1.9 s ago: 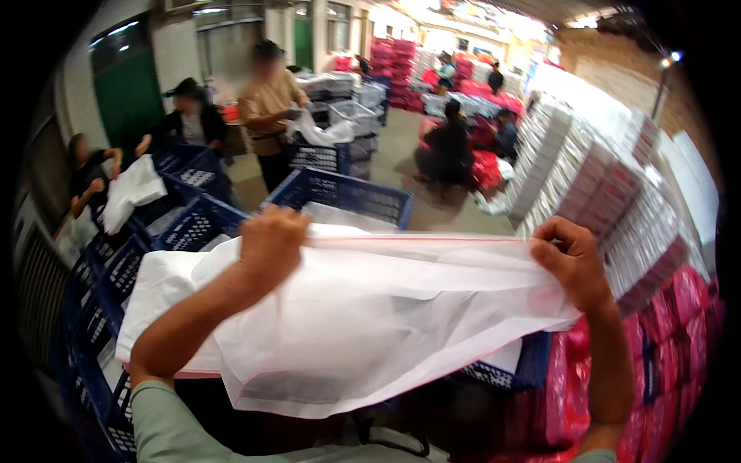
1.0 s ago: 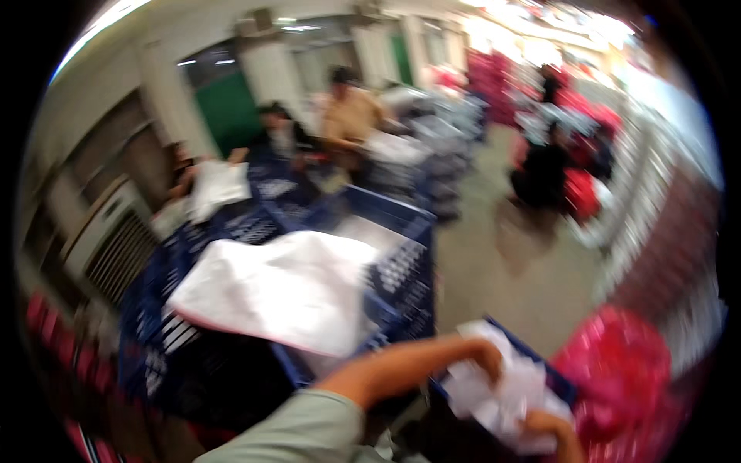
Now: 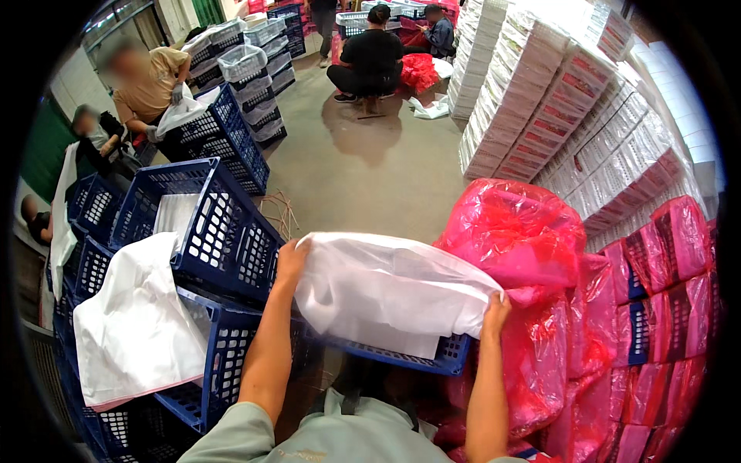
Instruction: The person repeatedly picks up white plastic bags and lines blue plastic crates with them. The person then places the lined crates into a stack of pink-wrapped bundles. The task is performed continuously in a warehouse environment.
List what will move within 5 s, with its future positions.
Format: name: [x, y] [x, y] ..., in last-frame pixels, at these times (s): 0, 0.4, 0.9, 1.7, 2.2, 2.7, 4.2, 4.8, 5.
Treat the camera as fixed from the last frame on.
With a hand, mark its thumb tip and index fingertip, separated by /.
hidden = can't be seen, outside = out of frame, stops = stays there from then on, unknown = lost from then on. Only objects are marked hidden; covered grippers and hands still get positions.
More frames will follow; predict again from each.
white plastic liner bag: [391, 287] [400, 318] [383, 303] [383, 298] [400, 297] [392, 314] stops
left hand: [309, 241]/[311, 245] [380, 307]/[383, 304] [321, 243]/[316, 246] [305, 268]/[298, 269] [307, 303]/[310, 296] [314, 356]/[315, 356] [452, 271]/[447, 276] [446, 275]/[447, 271] [427, 248]/[422, 247]
right hand: [493, 292]/[490, 287] [401, 343]/[405, 338] [457, 335]/[455, 330] [477, 288]/[486, 283] [474, 355]/[472, 346] [462, 394]/[460, 381] [482, 289]/[465, 286] [468, 301]/[464, 297] [472, 337]/[470, 337]

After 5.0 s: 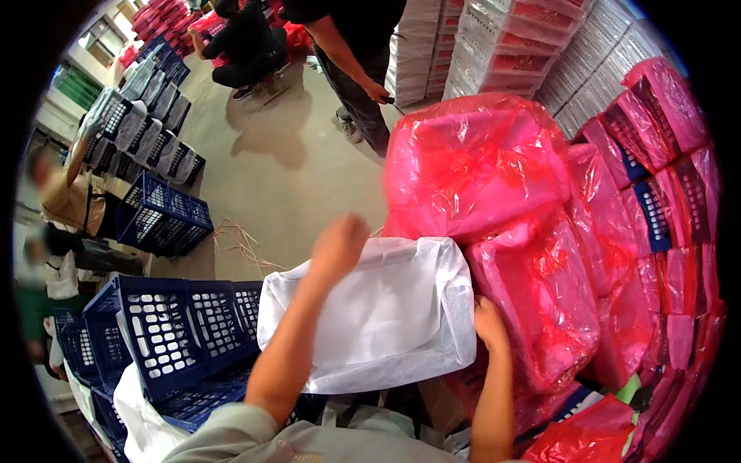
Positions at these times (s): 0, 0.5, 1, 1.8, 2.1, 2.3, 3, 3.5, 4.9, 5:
white plastic liner bag: [376, 313] [368, 317] [362, 329] outside outside hidden outside outside outside outside
blue plastic crate: [376, 316] [376, 316] [373, 318] [470, 442] hidden hidden outside outside outside outside
left hand: [368, 234]/[364, 233] [345, 300]/[331, 293] [310, 336]/[283, 321] [175, 428]/[156, 381] unknown
right hand: [469, 301]/[469, 299] [397, 303]/[399, 290] [447, 321]/[465, 306] outside unknown

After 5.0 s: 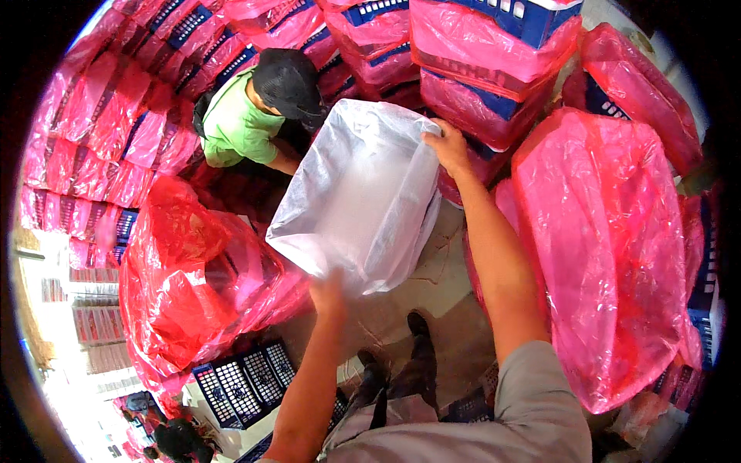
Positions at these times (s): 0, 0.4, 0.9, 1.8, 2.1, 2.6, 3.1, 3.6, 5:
white plastic liner bag: [357, 197] [319, 206] [319, 206] hidden hidden hidden hidden hidden hidden
blue plastic crate: [229, 395] [229, 395] [229, 395] [236, 394] [245, 388] [273, 375] [280, 380] stops
left hand: [336, 268]/[332, 263] [323, 321]/[309, 311] outside [256, 426]/[258, 433] [251, 421]/[250, 426] [270, 408]/[268, 413] [279, 416]/[272, 418] outside outside
right hand: [421, 135]/[426, 122] [445, 207]/[446, 204] [309, 359]/[312, 354] [233, 360]/[234, 355] [259, 372]/[260, 364] [305, 365]/[304, 352] [306, 329]/[298, 315] outside [188, 379]/[188, 375]

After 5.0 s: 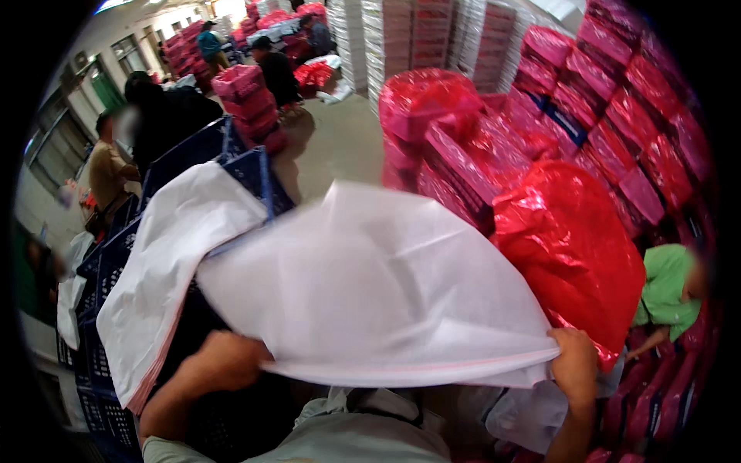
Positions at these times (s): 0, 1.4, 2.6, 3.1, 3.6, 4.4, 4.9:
white plastic liner bag: [376, 289] [414, 307] [422, 295] [417, 301] [409, 316] [413, 311] [412, 307]
left hand: [251, 366]/[253, 361] [373, 277]/[376, 274] [362, 263]/[356, 257] [350, 322]/[349, 321] [355, 353]/[358, 349] [402, 296]/[398, 282] [394, 321]/[392, 316]
right hand: [559, 347]/[552, 334] [473, 308]/[473, 300] [497, 331]/[498, 334] [475, 339]/[475, 334] [462, 375]/[459, 370] [431, 312]/[446, 300] [429, 339]/[429, 333]

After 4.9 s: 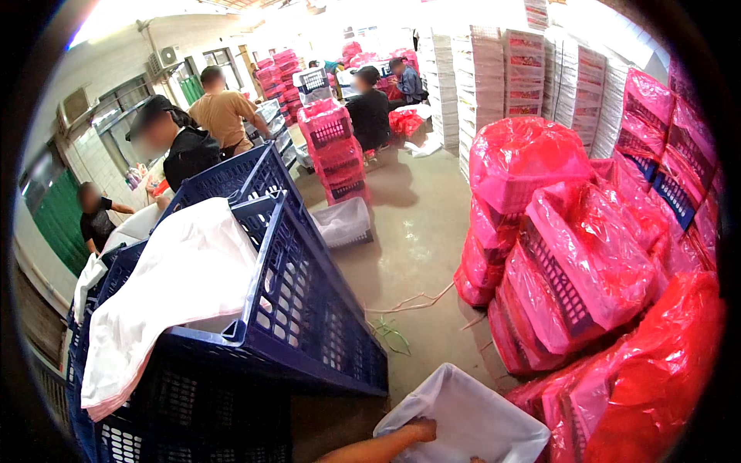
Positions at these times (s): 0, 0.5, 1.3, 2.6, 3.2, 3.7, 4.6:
left hand: [435, 437]/[435, 428] [395, 429]/[390, 431] outside unknown
right hand: outside/[472, 456] outside unknown

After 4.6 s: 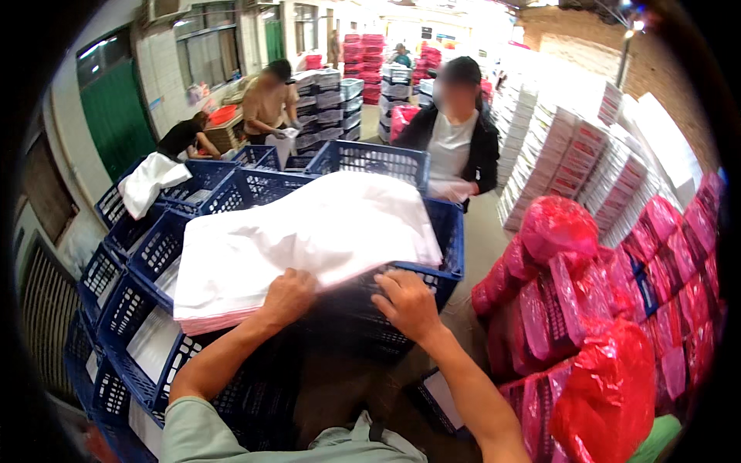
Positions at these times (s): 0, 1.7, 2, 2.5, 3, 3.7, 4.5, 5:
white plastic liner bag: [310, 243] [487, 320] [555, 394] [518, 381] [457, 423] [459, 401] stops
left hand: [314, 289]/[307, 282] [453, 412]/[466, 400] [568, 331]/[583, 292] [436, 356]/[438, 351] [400, 377]/[401, 378] [427, 386]/[424, 385] [433, 367]/[445, 361] [440, 354]/[444, 353]
right hand: [378, 296]/[381, 280] [559, 221]/[553, 222] [600, 282]/[593, 279] [586, 408]/[588, 398] [511, 457]/[515, 450] [472, 404]/[474, 403] [472, 433]/[480, 431] [489, 440]/[491, 436]

